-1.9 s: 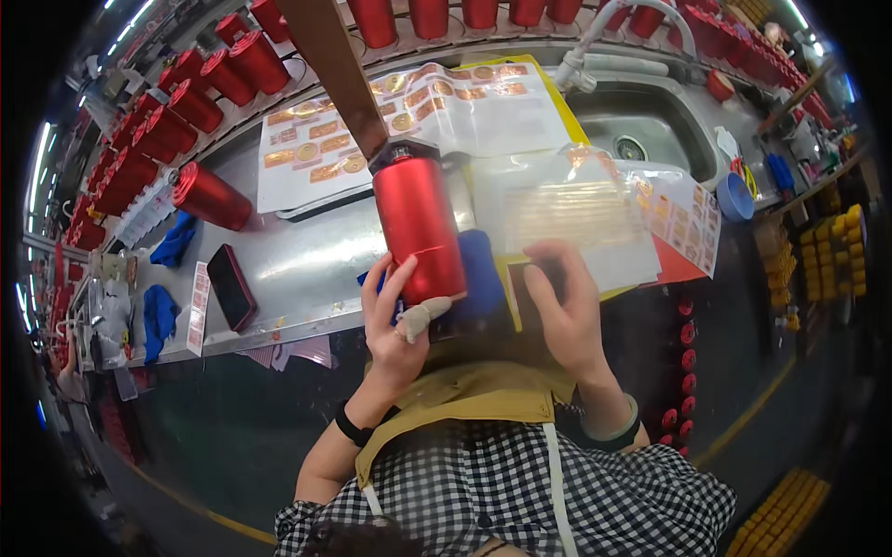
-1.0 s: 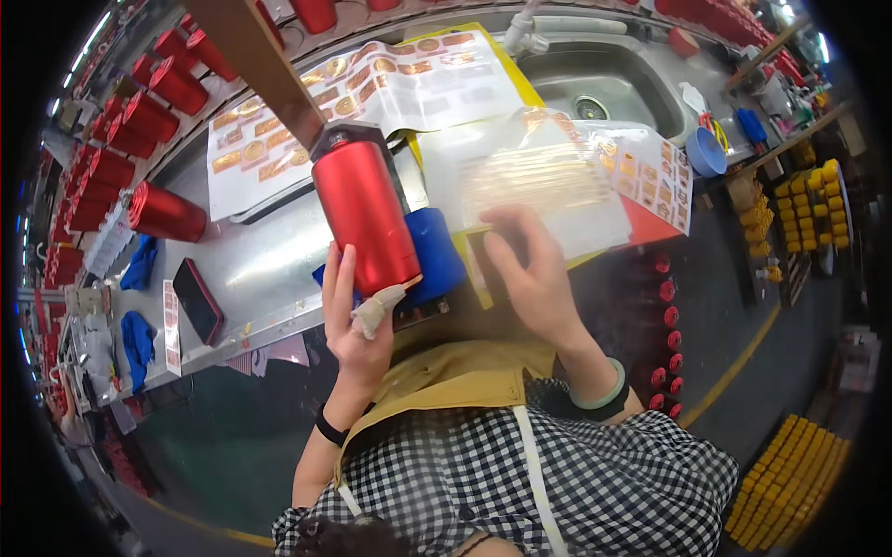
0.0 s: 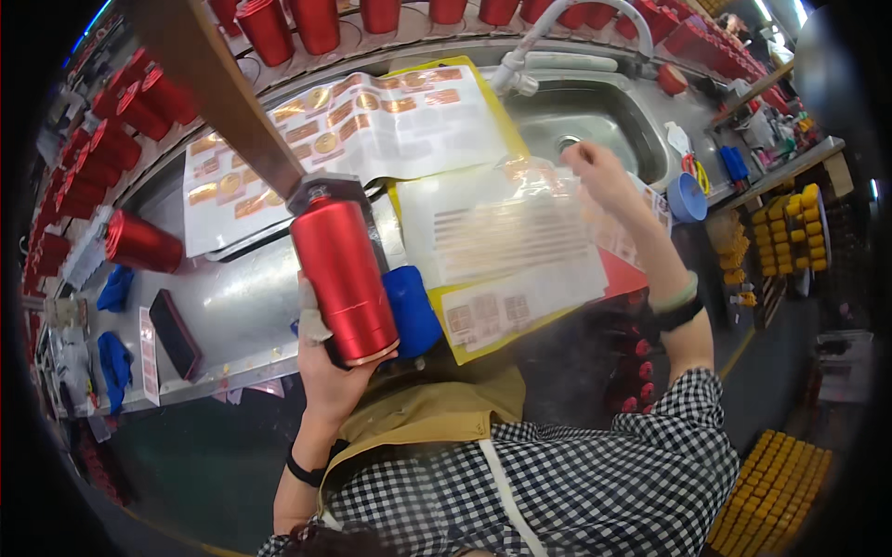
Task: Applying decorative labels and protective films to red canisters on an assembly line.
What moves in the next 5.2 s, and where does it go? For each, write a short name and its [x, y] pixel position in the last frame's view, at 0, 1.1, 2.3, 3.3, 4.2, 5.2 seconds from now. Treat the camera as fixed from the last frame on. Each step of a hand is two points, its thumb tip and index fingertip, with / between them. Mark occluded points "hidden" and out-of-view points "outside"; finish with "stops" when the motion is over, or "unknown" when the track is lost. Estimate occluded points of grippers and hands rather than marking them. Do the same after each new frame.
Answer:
red metallic bottle: [344, 278] [324, 278] [334, 288] [346, 281] stops
small dark squeegee: hidden hidden hidden [457, 228] [383, 216] [382, 216]
gold Chinese character decal: hidden [561, 199] [587, 156] [432, 236] [354, 263] [353, 264]
left hand: [389, 343]/[304, 277] [367, 335]/[304, 274] [377, 352]/[299, 284] [389, 345]/[305, 263] [357, 287]/[322, 236] [345, 275]/[315, 233]
right hand: [562, 158]/[565, 159] [570, 197]/[581, 170] [574, 129]/[586, 122] [422, 240]/[420, 223] [346, 230]/[354, 224] [341, 229]/[350, 226]

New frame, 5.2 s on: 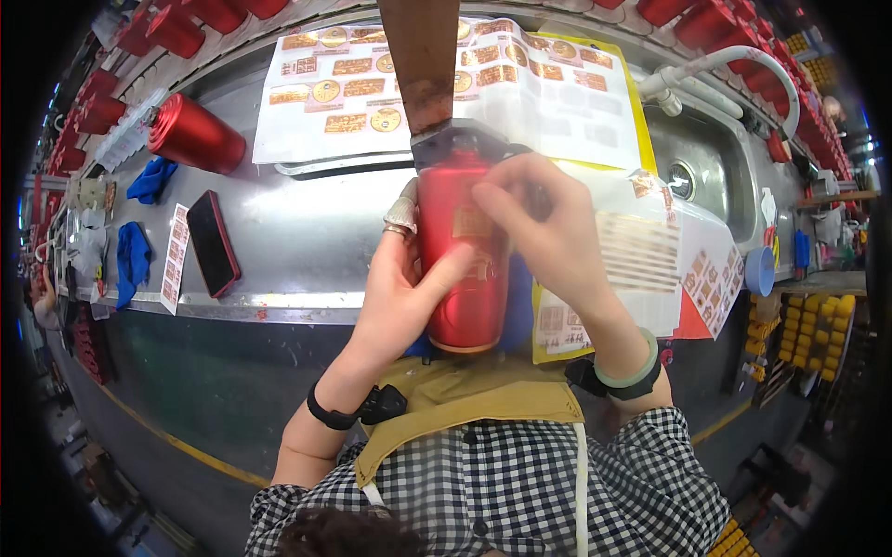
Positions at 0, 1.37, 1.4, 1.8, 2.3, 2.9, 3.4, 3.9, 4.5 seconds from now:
small dark squeegee: [531, 198] [529, 198] [529, 199] [557, 214] [538, 252] [543, 241] [537, 233] stops
left hand: [469, 248]/[433, 182] [460, 258]/[426, 186] [460, 259]/[425, 186] [425, 235]/[421, 187] [447, 250]/[421, 184] [445, 233]/[417, 173] unknown
right hand: [480, 195]/[488, 193] [476, 197]/[485, 193] [476, 198]/[485, 194] [516, 199]/[518, 192] [500, 234]/[501, 241] [484, 233]/[506, 227] [483, 219]/[507, 224] stops

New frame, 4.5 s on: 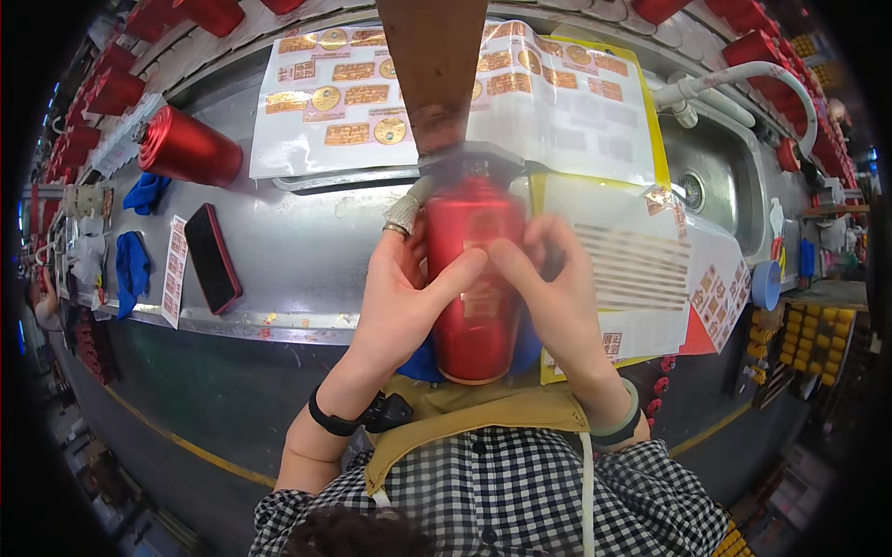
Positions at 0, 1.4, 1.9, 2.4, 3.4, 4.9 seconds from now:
small dark squeegee: [551, 260] [550, 227] [552, 228] [552, 242] [553, 266] [467, 321]
gold Chinese character decal: [481, 267] [481, 267] [482, 265] [481, 267] [484, 248] [480, 246]
left hand: [479, 255]/[433, 182] [457, 211]/[437, 171] [461, 215]/[436, 167] [489, 252]/[437, 183] [470, 255]/[450, 196] [394, 267]/[434, 226]
right hand: [490, 244]/[521, 246] [496, 208]/[516, 208] [490, 217]/[514, 203] [530, 221]/[485, 196] [500, 271]/[520, 217] [506, 351]/[493, 339]

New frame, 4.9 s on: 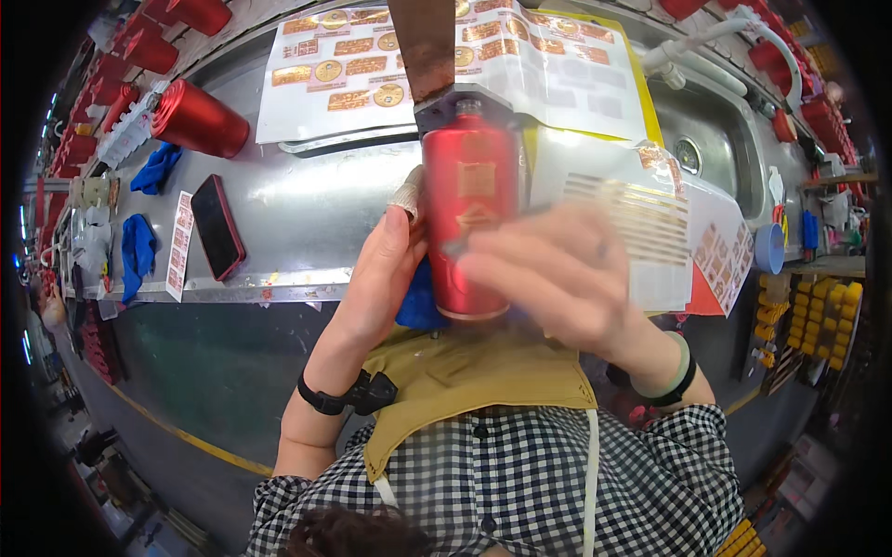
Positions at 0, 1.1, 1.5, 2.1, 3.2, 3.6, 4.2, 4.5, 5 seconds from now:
small dark squeegee: [463, 246] [540, 217] [540, 205] [518, 199] [483, 329] [589, 163] [452, 236] [484, 140] [472, 185]
left hand: [392, 200]/[432, 175] [447, 206]/[427, 159] [489, 220]/[436, 147] [406, 183]/[437, 167] [376, 187]/[431, 174] [491, 266]/[472, 186] [370, 199]/[409, 154] [342, 224]/[415, 174] [347, 227]/[422, 179]
right hand: [504, 281]/[488, 261] [491, 206]/[507, 165] [493, 187]/[506, 164] [539, 184]/[540, 133] [511, 270]/[501, 268] [582, 167]/[601, 136] [492, 261]/[473, 256] [506, 169]/[503, 157] [497, 208]/[488, 210]

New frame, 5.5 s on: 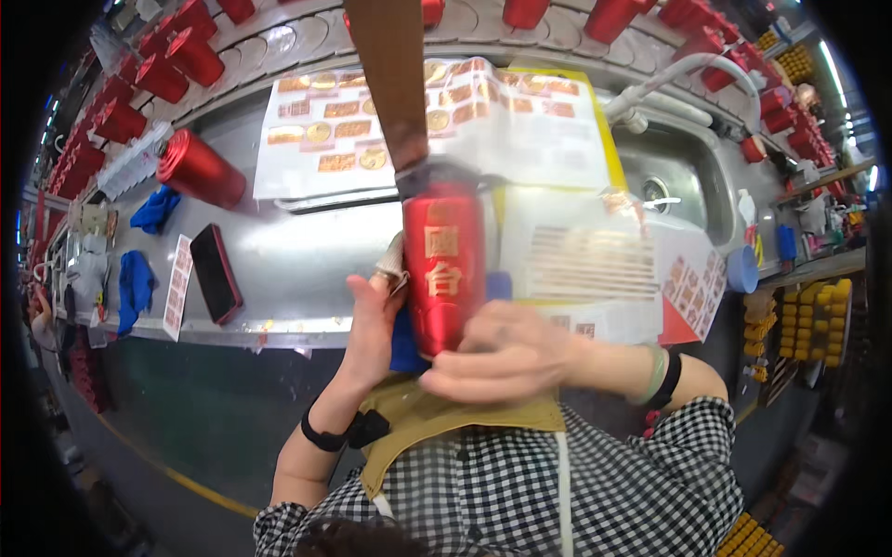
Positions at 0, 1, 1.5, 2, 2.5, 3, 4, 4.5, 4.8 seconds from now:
small dark squeegee: hidden hidden [581, 111] hidden hidden hidden [550, 228] [548, 319] [531, 300]
decal strip with round gold emblem: hidden [531, 96] [530, 99] [528, 101] [539, 124] [566, 143] [494, 280] [434, 359] [438, 331]
left hand: [342, 269]/[410, 233] [472, 288]/[407, 212] [474, 288]/[402, 210] [474, 290]/[408, 213] [475, 287]/[434, 254] [459, 288]/[413, 217] [463, 227]/[458, 173] [391, 318]/[379, 268] [400, 301]/[397, 261]
right hand: [462, 340]/[445, 338] [651, 167]/[652, 175] [555, 95]/[537, 89] [520, 144]/[504, 114] [584, 169]/[562, 149] [598, 164]/[614, 171] [497, 255]/[505, 188] [502, 334]/[511, 323] [491, 307]/[502, 301]

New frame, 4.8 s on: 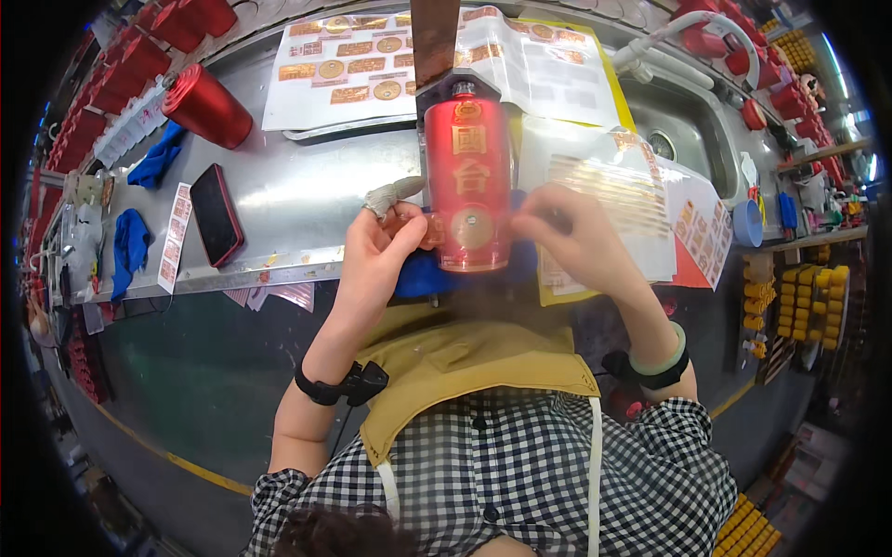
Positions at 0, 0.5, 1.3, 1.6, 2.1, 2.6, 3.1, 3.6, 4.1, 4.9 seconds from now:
left hand: [419, 220]/[415, 182] [433, 230]/[422, 181] [423, 226]/[419, 186] [431, 230]/[418, 185] [433, 231]/[417, 202] [438, 231]/[419, 202] [435, 228]/[420, 186] stops

